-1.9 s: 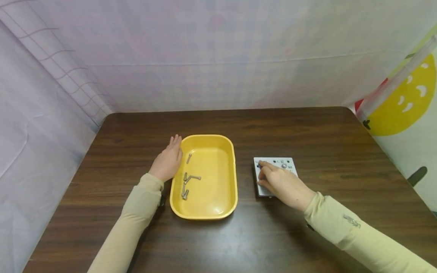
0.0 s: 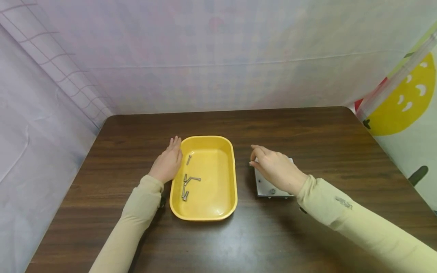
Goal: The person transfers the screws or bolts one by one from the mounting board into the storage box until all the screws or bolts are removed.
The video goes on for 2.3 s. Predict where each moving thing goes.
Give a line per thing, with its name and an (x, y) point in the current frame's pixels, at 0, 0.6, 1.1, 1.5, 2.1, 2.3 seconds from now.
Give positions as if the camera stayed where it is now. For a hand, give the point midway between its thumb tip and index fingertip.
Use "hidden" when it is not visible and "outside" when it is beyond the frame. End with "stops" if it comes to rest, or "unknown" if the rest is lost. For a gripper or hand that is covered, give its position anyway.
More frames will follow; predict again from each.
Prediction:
small silver bolt: (251, 163) (228, 158) (209, 158) (201, 161) (197, 162) (197, 161)
right hand: (257, 160) (234, 155) (215, 155) (208, 158) stops

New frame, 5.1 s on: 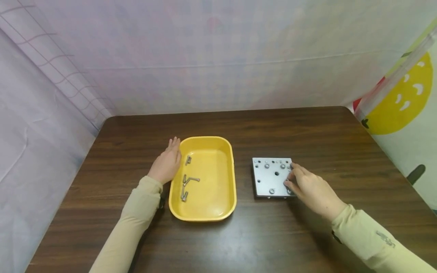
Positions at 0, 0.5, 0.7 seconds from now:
right hand: (292, 179) (291, 173) (293, 164)

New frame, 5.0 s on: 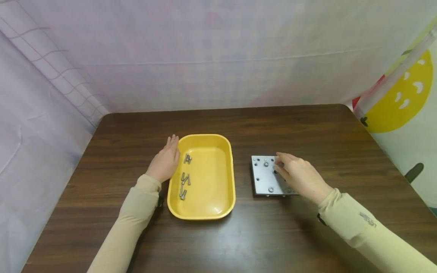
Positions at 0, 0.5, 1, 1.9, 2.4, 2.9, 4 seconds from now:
small silver bolt: hidden (294, 187) (294, 186) (295, 184) (287, 171) (267, 165) (227, 160)
right hand: (280, 160) (296, 174) (297, 184) (301, 176) (292, 163) (273, 159) (233, 152)

